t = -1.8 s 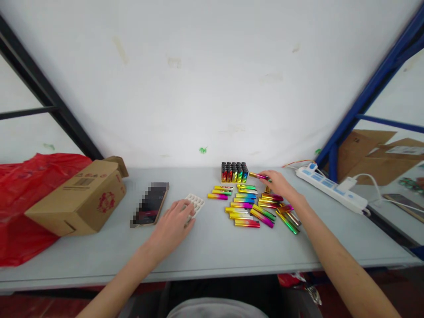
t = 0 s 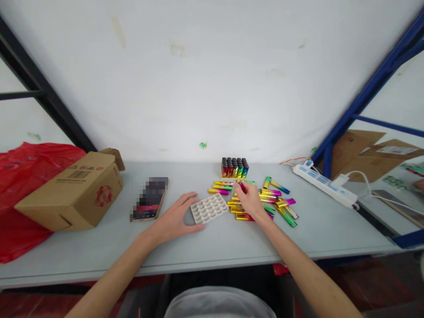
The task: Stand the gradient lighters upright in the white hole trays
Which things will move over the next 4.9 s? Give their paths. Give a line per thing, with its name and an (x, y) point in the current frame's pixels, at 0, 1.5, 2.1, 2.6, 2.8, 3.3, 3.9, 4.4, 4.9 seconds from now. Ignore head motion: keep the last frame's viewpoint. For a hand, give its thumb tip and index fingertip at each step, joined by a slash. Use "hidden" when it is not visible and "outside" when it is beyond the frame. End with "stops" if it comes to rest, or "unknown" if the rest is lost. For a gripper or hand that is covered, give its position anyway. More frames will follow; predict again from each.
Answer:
white hole tray: (209, 208) (218, 203) stops
magenta-gold lighter: (242, 187) (209, 186) (207, 187) (203, 188) stops
green-gold lighter: (247, 182) (247, 182) (247, 182) (245, 181) (245, 173) (235, 175) (229, 179) (231, 183) (225, 182)
left hand: (201, 226)/(201, 203) (211, 213)/(209, 194) stops
right hand: (233, 182)/(242, 195) (207, 184)/(216, 192) (209, 189)/(213, 186) (250, 183)/(247, 181) (249, 178)/(247, 177) (240, 166)/(237, 169) (223, 175)/(226, 184) (222, 179)/(228, 191) (218, 181)/(221, 189)

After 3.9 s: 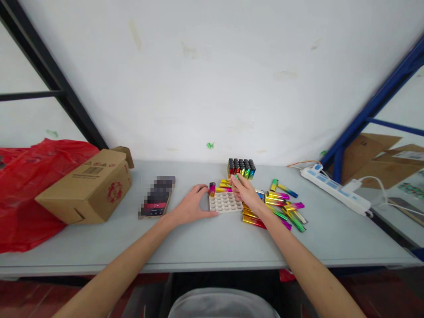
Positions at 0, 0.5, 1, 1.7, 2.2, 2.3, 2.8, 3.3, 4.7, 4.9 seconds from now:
green-gold lighter: (237, 180) (238, 184) (232, 183) (217, 191) (213, 193) stops
silver-gold lighter: (227, 181) (227, 181) (227, 181) (227, 181) (227, 181) (230, 181) (234, 179) (234, 180) (219, 195) (216, 195)
right hand: (230, 175)/(233, 185) (229, 180)/(235, 192) (225, 182)/(228, 190) (214, 191)/(219, 196) (234, 182)/(232, 183) (237, 184)/(234, 182) (237, 179)/(238, 179) (233, 172)/(232, 181) (217, 189)/(219, 193) (215, 193)/(217, 196)

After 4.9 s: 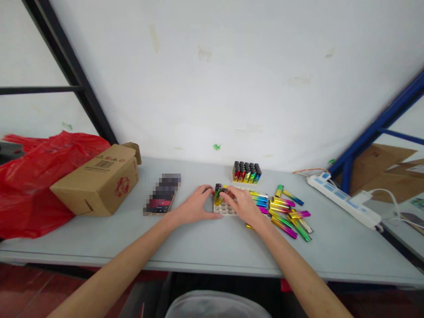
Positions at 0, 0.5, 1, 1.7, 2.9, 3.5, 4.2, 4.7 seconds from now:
silver-gold lighter: hidden (255, 193) (254, 190) (249, 186) (228, 203) (218, 204) (217, 200) (217, 200)
blue-gold lighter: (293, 198) (293, 198) (293, 198) (293, 198) (293, 198) (293, 198) (294, 192) (294, 189)
right hand: (220, 194)/(221, 197) (252, 186)/(250, 187) (258, 192)/(258, 192) (249, 176)/(244, 184) (226, 195)/(232, 203) (216, 204)/(219, 204) (278, 189)/(275, 184) (289, 189)/(289, 187)

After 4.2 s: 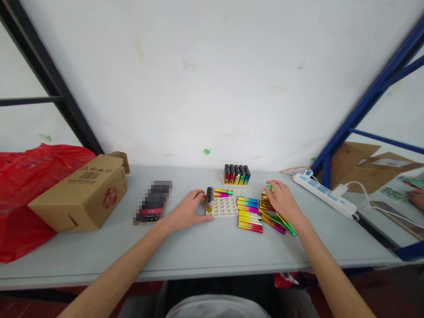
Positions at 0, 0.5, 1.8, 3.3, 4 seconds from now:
blue-gold lighter: (281, 190) (281, 188) (233, 193) (204, 211) (204, 211)
green-gold lighter: (224, 191) (224, 191) (224, 191) (224, 191) (231, 182)
right hand: (267, 189)/(265, 184) (277, 188)/(278, 186) (225, 189)/(231, 200) (232, 189)/(230, 189) (233, 184)/(234, 185)

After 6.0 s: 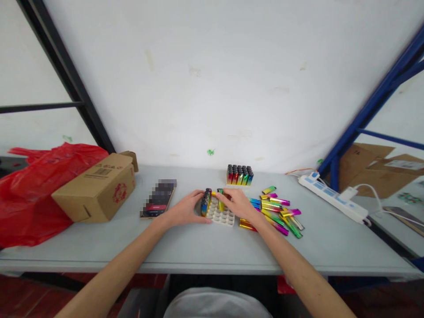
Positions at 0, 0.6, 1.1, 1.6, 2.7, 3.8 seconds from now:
magenta-gold lighter: (215, 194) (224, 197) (235, 184) (237, 183) (228, 190) (213, 199)
right hand: (216, 193)/(226, 203) (222, 193)/(220, 192) (232, 184)/(235, 184) (229, 179)/(232, 190) (223, 188)/(227, 196) (260, 196)/(259, 196)

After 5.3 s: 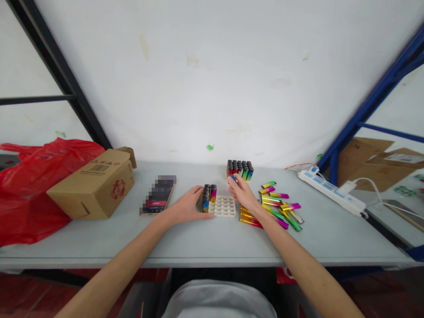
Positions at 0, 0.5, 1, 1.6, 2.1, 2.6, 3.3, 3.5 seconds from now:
blue-gold lighter: (234, 178) (237, 186) (235, 185) (219, 195) (212, 197) stops
pile of gradient lighters: (273, 209) (273, 209) (273, 209) (273, 209) (273, 209) (266, 208) (264, 198) (262, 200)
right hand: (227, 178)/(231, 186) (228, 181)/(234, 193) (226, 181)/(231, 190) (217, 191)/(225, 199) (222, 191)/(225, 195) (253, 216)/(253, 197) (249, 194)/(249, 183) (269, 185)/(264, 182)

